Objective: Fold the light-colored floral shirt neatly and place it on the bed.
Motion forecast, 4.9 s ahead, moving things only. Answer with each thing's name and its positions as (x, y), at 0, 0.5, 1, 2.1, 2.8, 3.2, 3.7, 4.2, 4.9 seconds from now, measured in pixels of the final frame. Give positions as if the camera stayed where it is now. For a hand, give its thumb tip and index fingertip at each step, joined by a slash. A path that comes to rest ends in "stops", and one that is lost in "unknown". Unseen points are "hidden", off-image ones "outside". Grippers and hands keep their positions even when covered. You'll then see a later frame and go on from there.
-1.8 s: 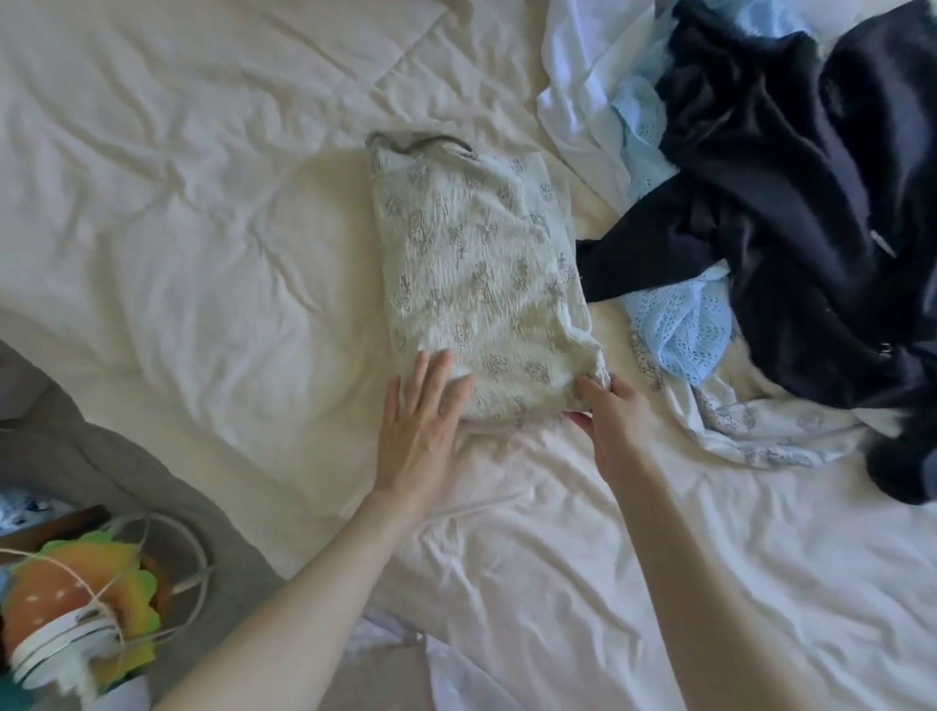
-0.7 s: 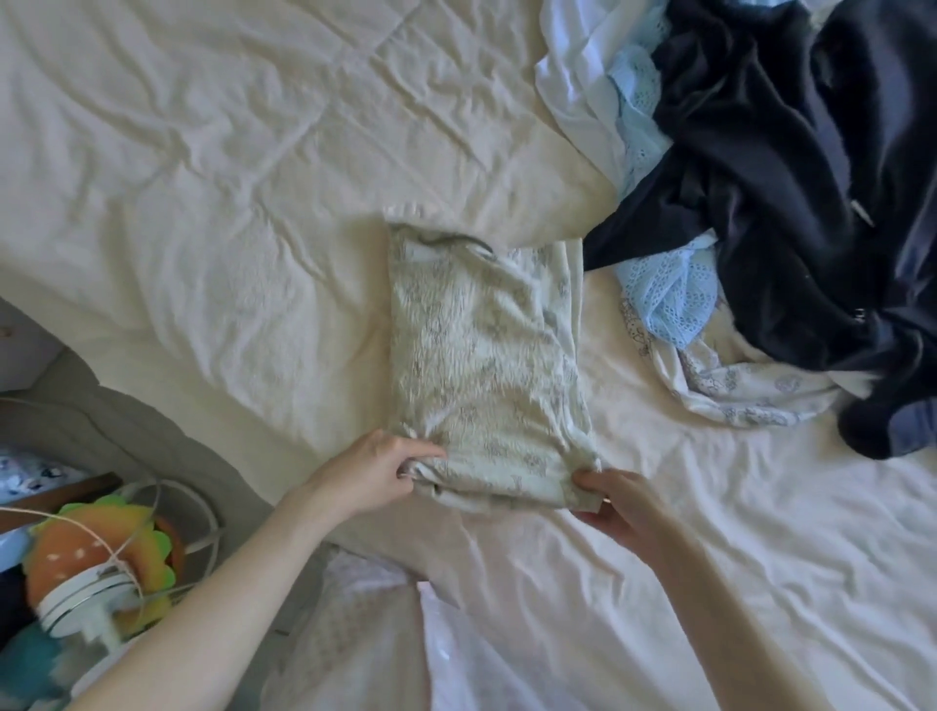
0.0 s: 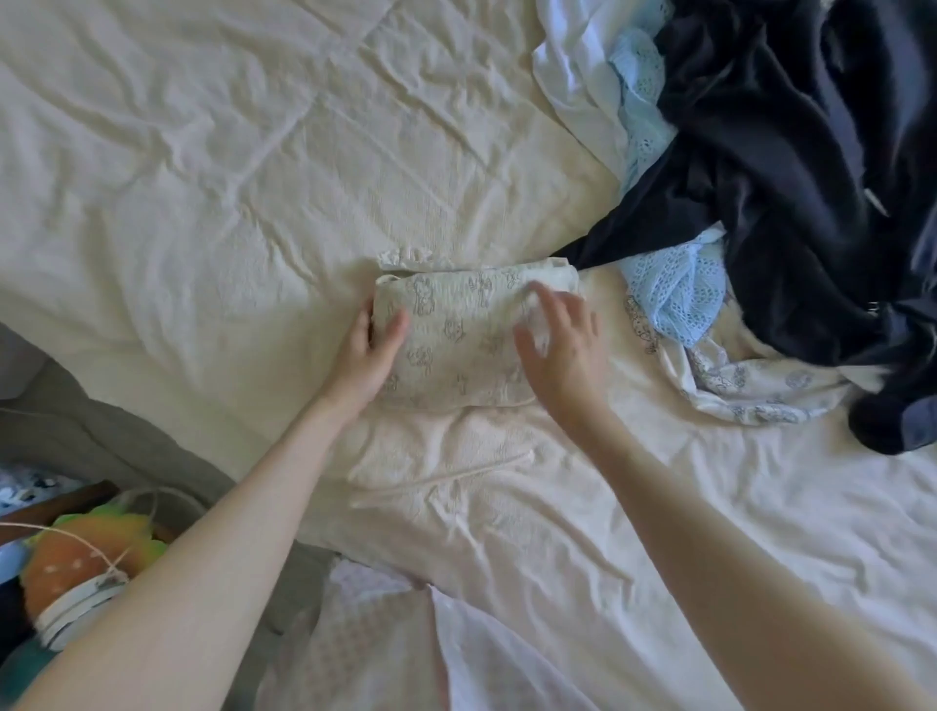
light floral shirt: (471, 334) (472, 339) (482, 342) outside outside outside outside outside outside
left hand: (407, 303)/(401, 297) (419, 303)/(388, 305) (411, 318)/(406, 328) outside outside outside outside outside outside
right hand: (520, 320)/(534, 281) (530, 317)/(531, 306) (557, 332)/(562, 341) outside outside outside outside outside outside

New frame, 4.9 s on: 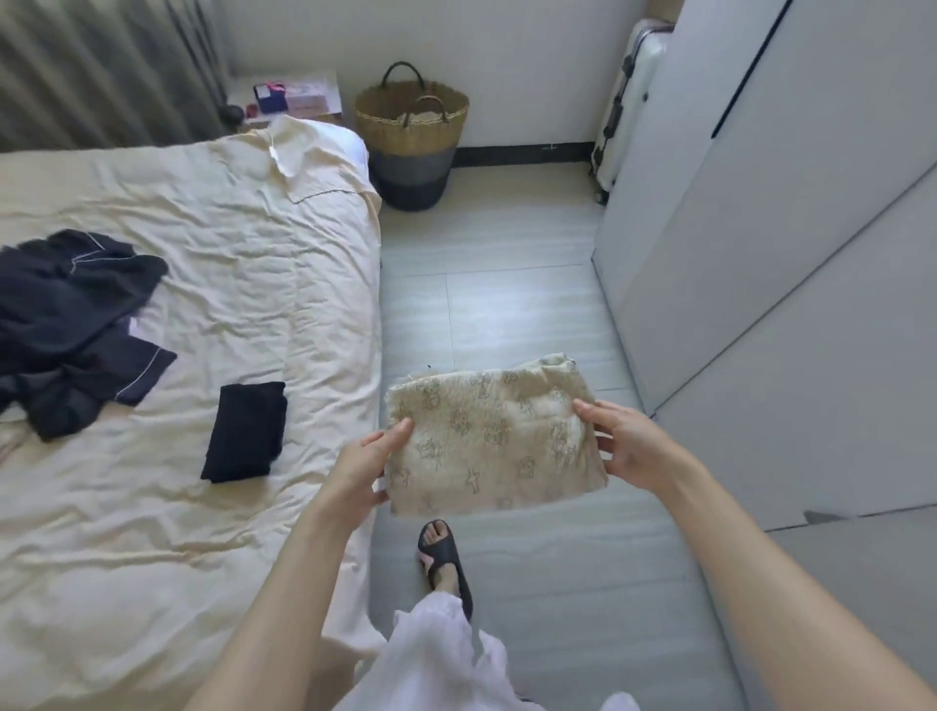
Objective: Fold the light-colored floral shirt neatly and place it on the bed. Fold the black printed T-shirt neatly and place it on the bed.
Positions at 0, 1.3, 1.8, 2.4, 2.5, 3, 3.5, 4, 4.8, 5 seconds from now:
light floral shirt: (492, 437) (275, 307) (275, 330) (274, 316) (274, 316) (274, 316) hidden hidden hidden hidden
left hand: (416, 421)/(420, 432) (229, 325)/(238, 333) (230, 346)/(234, 362) (151, 408)/(113, 413) (163, 435)/(119, 442) outside outside outside outside outside
right hand: (571, 404)/(560, 408) (265, 253)/(266, 256) (249, 280)/(248, 270) (173, 357)/(135, 339) (182, 380)/(142, 363) (155, 653)/(82, 649) outside outside outside outside

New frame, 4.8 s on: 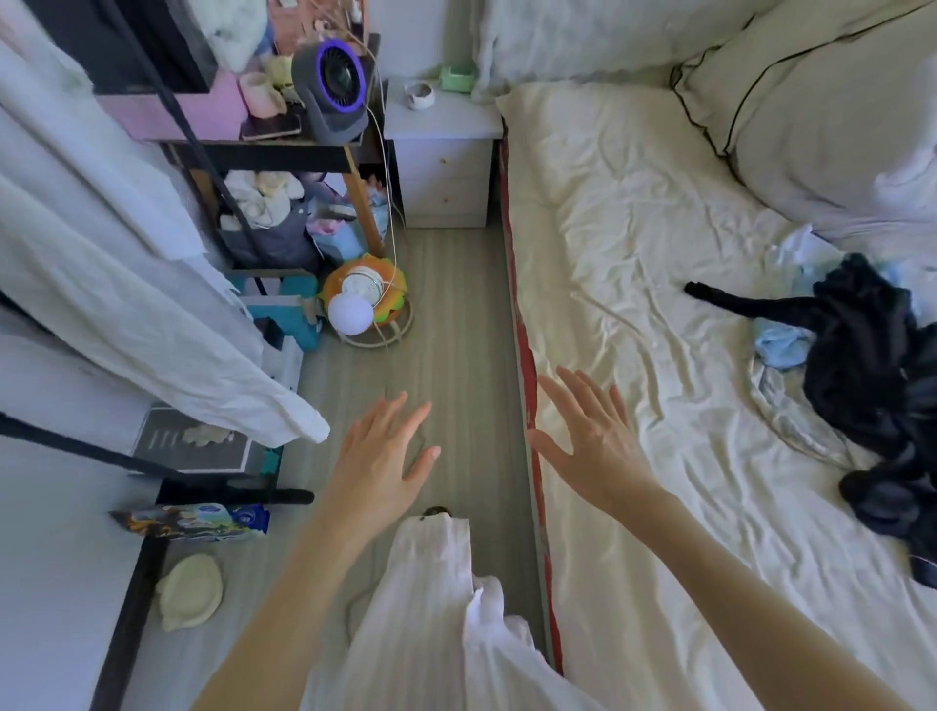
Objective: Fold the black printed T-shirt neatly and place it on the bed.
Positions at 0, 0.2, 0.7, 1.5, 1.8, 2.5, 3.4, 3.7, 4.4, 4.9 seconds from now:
black printed T-shirt: (857, 337) (857, 337) (857, 337) (857, 337) (864, 329) (826, 311) (672, 228) (642, 248) (635, 294) (673, 251)
left hand: (435, 442)/(427, 394) (434, 342)/(434, 309) (507, 247)/(517, 228) (672, 292)/(683, 287) (650, 317)/(668, 313) (733, 288)/(718, 299) (614, 128)/(617, 130) (585, 209)/(572, 213) (609, 326)/(634, 308) (678, 224)/(693, 232)
right hand: (529, 427)/(542, 369) (521, 339)/(542, 300) (583, 266)/(613, 246) (800, 324)/(820, 321) (833, 336)/(848, 343) (710, 291)/(709, 293) (636, 261)/(634, 265) (603, 254)/(597, 265) (648, 344)/(644, 345) (756, 231)/(747, 224)

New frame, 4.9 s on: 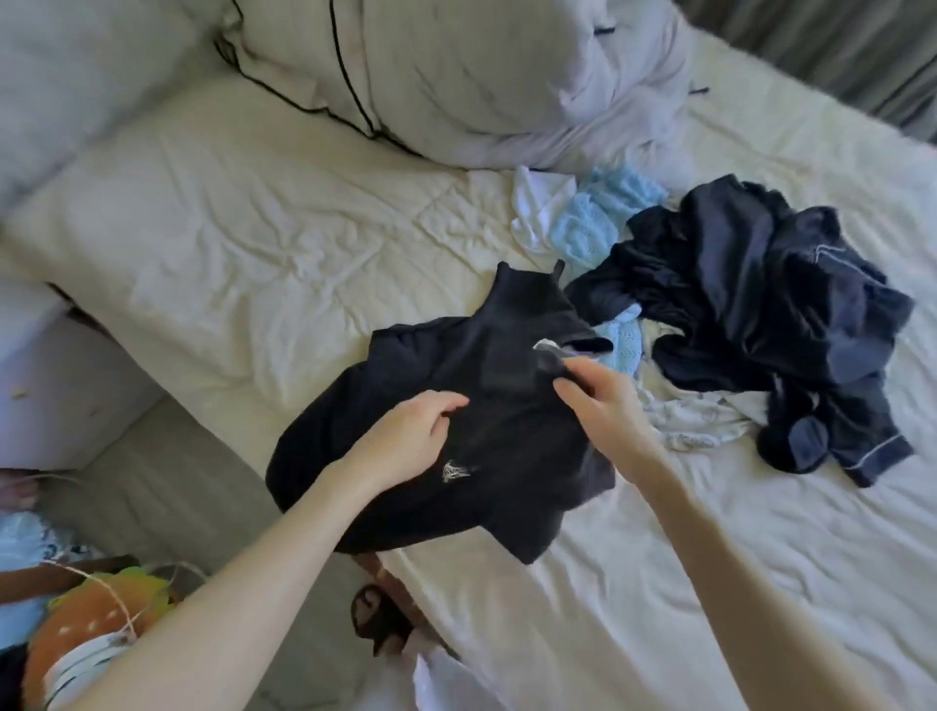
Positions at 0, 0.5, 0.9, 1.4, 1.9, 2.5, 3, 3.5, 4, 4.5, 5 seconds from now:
black printed T-shirt: (461, 418) (611, 95) hidden hidden outside outside (122, 435) hidden (356, 435) (388, 336) (394, 351)

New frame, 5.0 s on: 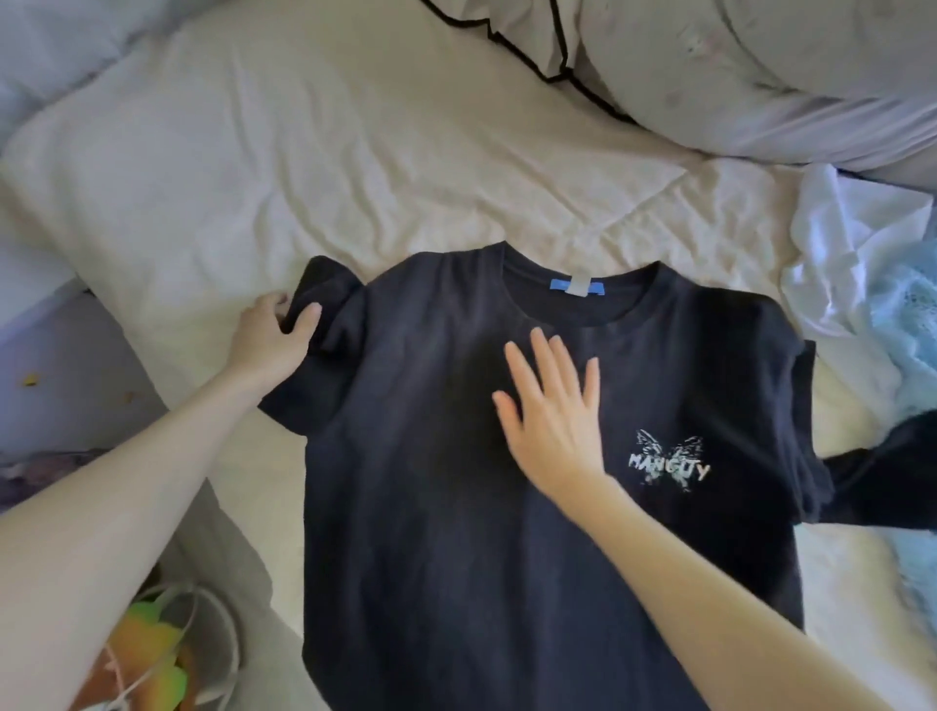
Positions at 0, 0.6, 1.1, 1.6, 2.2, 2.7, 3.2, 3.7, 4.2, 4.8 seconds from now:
black printed T-shirt: (549, 498) (529, 515) (516, 508) (499, 500) (464, 532) (526, 539) (511, 514) (528, 516) (548, 522) (552, 527)
left hand: (315, 306)/(293, 297) (226, 336)/(209, 377) (286, 308)/(283, 306) (232, 306)/(245, 303) (330, 262)/(313, 276) (345, 440)/(331, 421) (321, 434)/(314, 443) (413, 528)/(404, 506) (524, 484)/(534, 419) (550, 492)/(552, 414)
right hand: (502, 400)/(516, 353) (439, 441)/(454, 383) (286, 476)/(261, 407) (288, 432)/(263, 370) (314, 493)/(283, 440) (465, 365)/(484, 357) (409, 274)/(422, 303) (507, 395)/(516, 391) (820, 496)/(817, 511) (841, 470)/(833, 464)

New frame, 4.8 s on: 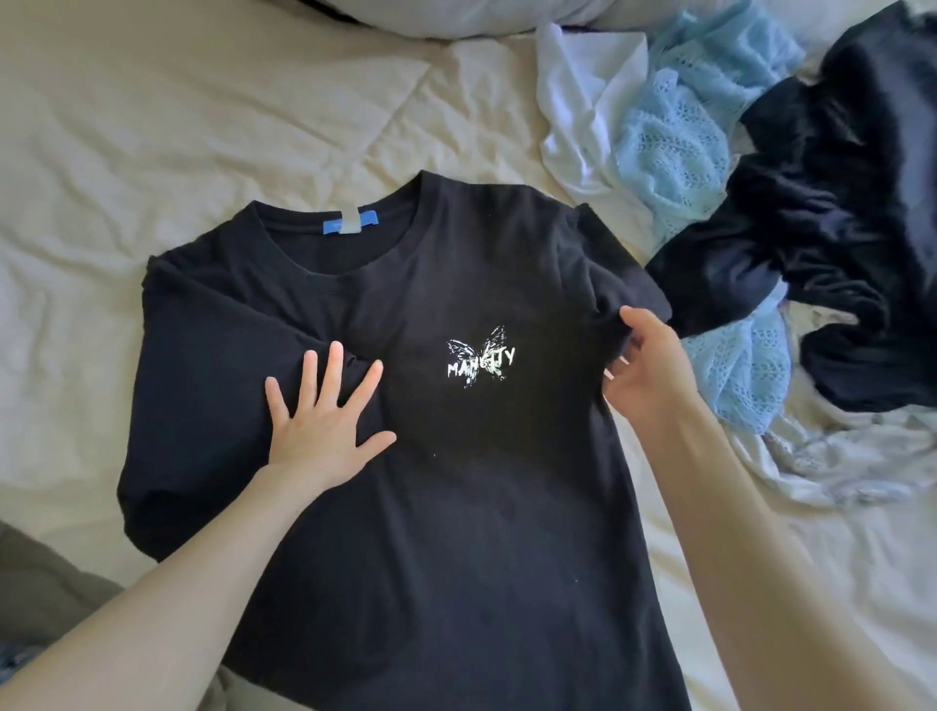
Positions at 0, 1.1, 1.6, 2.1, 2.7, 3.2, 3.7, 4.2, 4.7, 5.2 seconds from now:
black printed T-shirt: (403, 454) (373, 454) (405, 440) (407, 433) (403, 470) (400, 461) (411, 468) (400, 511) (422, 676) outside
left hand: (393, 424)/(372, 353) (349, 289)/(356, 270) (531, 200)/(520, 193) (484, 226)/(465, 222) (249, 439)/(223, 390) (198, 564)/(195, 558) outside outside outside outside
right hand: (607, 314)/(604, 311) (485, 433)/(483, 418) (574, 360)/(572, 358) (516, 401)/(519, 395) (485, 528)/(492, 481) (445, 619)/(449, 572) (646, 648)/(671, 627) outside outside outside

